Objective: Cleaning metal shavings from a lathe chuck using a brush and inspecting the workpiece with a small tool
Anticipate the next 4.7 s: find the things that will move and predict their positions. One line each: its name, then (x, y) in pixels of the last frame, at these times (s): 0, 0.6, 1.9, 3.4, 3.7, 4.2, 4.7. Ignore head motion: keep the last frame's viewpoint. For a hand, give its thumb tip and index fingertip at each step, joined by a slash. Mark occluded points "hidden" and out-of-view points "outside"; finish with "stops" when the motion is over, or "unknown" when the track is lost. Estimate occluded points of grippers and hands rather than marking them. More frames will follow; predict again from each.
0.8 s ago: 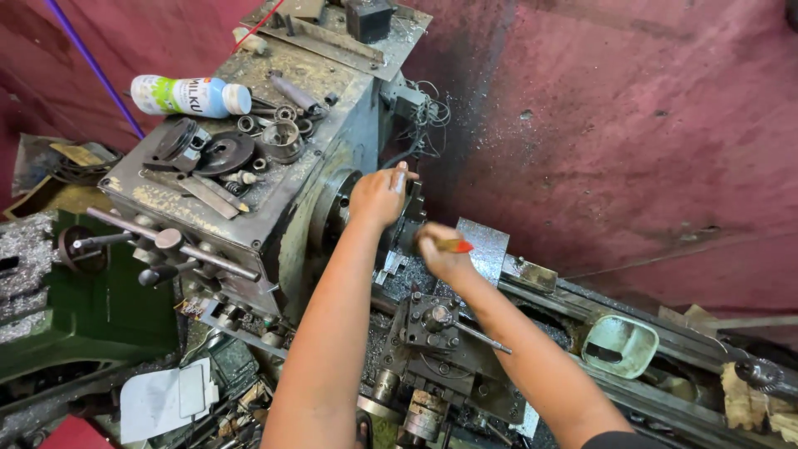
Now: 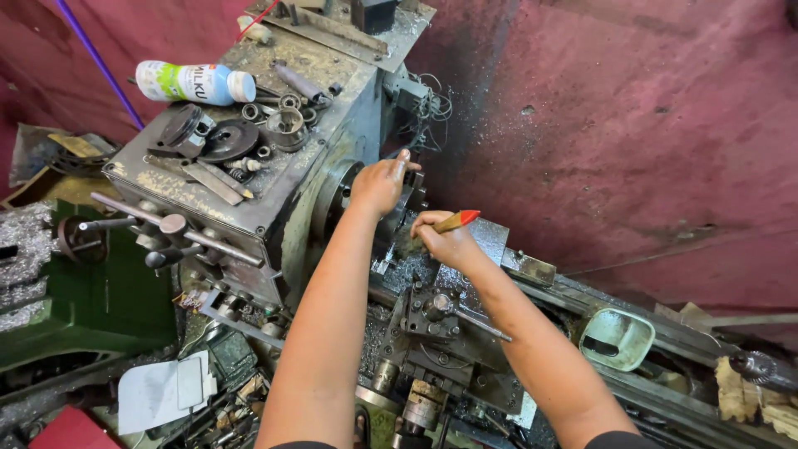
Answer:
wooden brush with red-tipped handle: (441, 227) (409, 192) (451, 184) (470, 187) (465, 184) (444, 190) (421, 190)
left hand: (401, 152)/(416, 174) (389, 136)/(417, 164) (401, 150)/(407, 182) (419, 168)/(411, 178) (411, 184)/(411, 179) (393, 264)/(392, 237) (380, 279)/(379, 259)
right hand: (419, 228)/(414, 232) (391, 214)/(388, 203) (438, 172)/(439, 174) (455, 184)/(453, 189) (455, 178)/(449, 184) (429, 177)/(426, 183) (413, 175)/(414, 181)

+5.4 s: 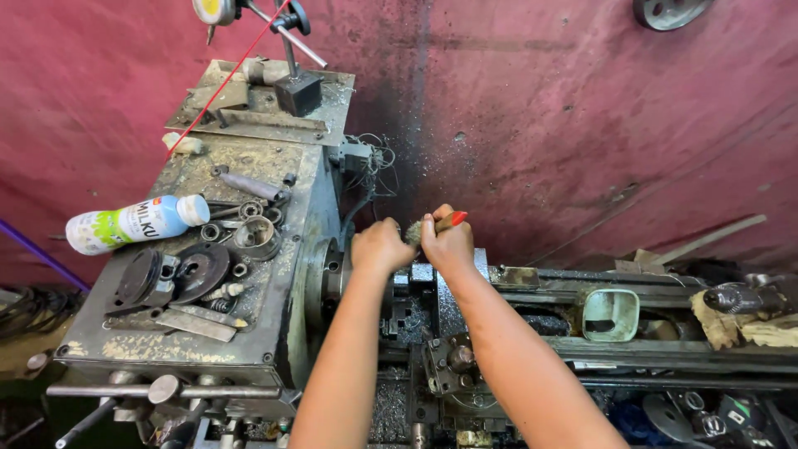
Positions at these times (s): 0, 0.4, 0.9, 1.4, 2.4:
wooden brush with red-tipped handle: (436, 226) (442, 225) (431, 247) (434, 246) (434, 239)
left hand: (412, 245)/(396, 234) (397, 234)/(394, 235) (391, 238)/(393, 237) (382, 233)/(394, 226) (402, 279)/(396, 234)
right hand: (429, 217)/(433, 223) (431, 216)/(428, 222) (414, 239)/(418, 246) (416, 238)/(417, 245) (419, 249)/(424, 250)

